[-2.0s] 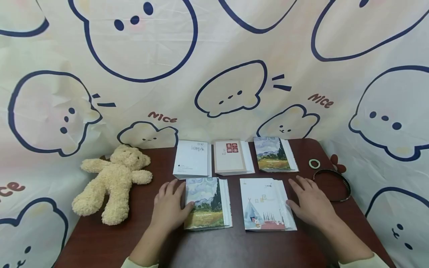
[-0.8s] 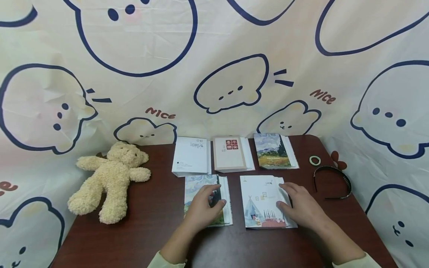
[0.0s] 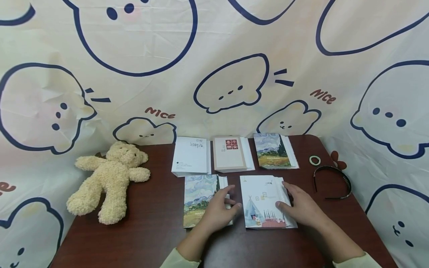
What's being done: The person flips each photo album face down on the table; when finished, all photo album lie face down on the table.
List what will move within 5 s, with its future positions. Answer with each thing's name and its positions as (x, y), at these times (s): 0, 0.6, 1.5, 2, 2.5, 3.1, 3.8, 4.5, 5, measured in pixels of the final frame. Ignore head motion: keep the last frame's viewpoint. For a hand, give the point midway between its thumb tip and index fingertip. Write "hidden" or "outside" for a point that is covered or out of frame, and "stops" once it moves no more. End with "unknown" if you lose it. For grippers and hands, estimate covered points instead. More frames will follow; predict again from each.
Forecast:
white and blue photo album with tent illustration: (267, 202) (266, 201) (265, 200) (264, 200) (263, 198) (259, 197) (255, 194) (250, 192) (251, 191)
left hand: (233, 195) (241, 198) (240, 197) (242, 198) (242, 196) (239, 193) (239, 188) stops
right hand: (275, 192) (274, 195) (269, 195) (266, 197) (264, 196) (261, 194) (256, 191) (250, 190) (251, 187)

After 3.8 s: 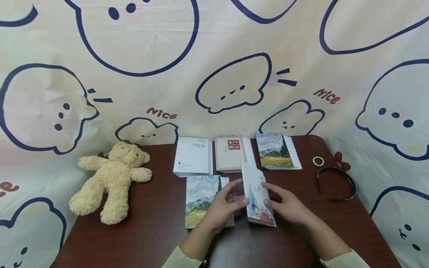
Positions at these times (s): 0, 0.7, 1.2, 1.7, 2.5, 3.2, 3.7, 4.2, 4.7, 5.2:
white and blue photo album with tent illustration: (257, 195) (252, 193) (253, 192) (256, 191) (267, 191) (275, 193) (277, 194) (277, 196) stops
left hand: (241, 189) (242, 188) (244, 189) (248, 189) (259, 197) (262, 206) (261, 208) (259, 208) stops
right hand: (258, 192) (252, 191) (253, 188) (255, 182) (269, 177) (281, 179) (286, 182) (291, 184) (289, 187) (288, 189)

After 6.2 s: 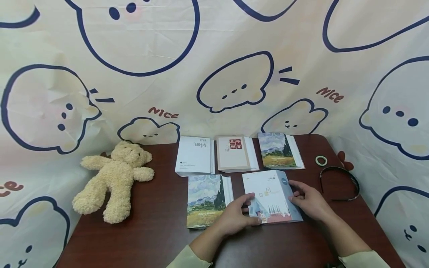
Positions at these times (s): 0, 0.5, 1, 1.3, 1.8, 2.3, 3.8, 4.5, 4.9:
left hand: (254, 207) (251, 204) (243, 200) (238, 199) (227, 197) (217, 194) (189, 192) stops
right hand: (285, 190) (281, 190) (273, 189) (266, 190) (254, 192) (242, 194) (215, 201) stops

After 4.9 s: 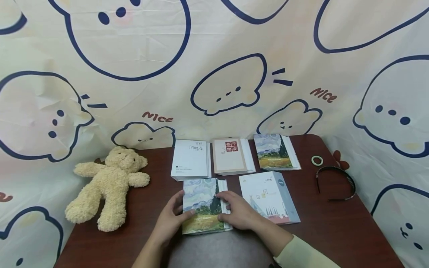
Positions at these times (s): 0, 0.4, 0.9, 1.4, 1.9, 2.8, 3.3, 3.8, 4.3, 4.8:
landscape painting photo album with green spine: (204, 205) (200, 206) (196, 206) (194, 206) (194, 206) (197, 206) (199, 205) (202, 204) (204, 203) (208, 202)
left hand: (185, 199) (181, 198) (175, 197) (174, 195) (171, 193) (176, 194) (180, 193) (185, 192) (190, 191) (198, 192)
right hand: (212, 205) (209, 206) (204, 207) (200, 208) (198, 207) (199, 207) (198, 203) (198, 199) (201, 193) (207, 190)

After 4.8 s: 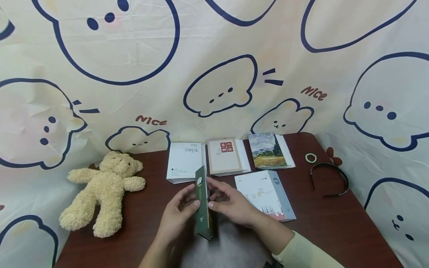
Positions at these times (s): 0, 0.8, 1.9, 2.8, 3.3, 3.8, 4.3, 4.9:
landscape painting photo album with green spine: (204, 203) (215, 203) (224, 205) (219, 207) (214, 209) (211, 211) (207, 213) (204, 214)
left hand: (194, 193) (205, 196) (215, 205) (210, 209) (206, 211) (202, 213) (198, 214) (195, 213)
right hand: (203, 191) (214, 191) (229, 194) (226, 198) (223, 200) (220, 202) (217, 205) (216, 206)

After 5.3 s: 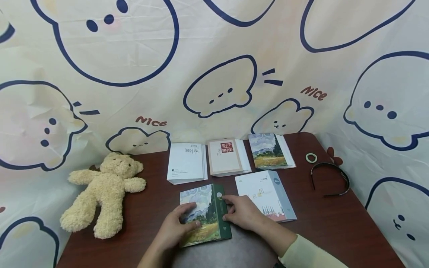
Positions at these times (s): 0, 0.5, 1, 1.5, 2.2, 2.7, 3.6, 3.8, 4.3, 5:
left hand: (195, 213) (191, 203) (189, 197) (181, 192) (167, 182) (166, 178) (166, 175) (167, 175) (164, 176) (163, 171)
right hand: (217, 207) (215, 205) (209, 197) (204, 189) (195, 179) (190, 174) (190, 174) (190, 174) (188, 175) (186, 174)

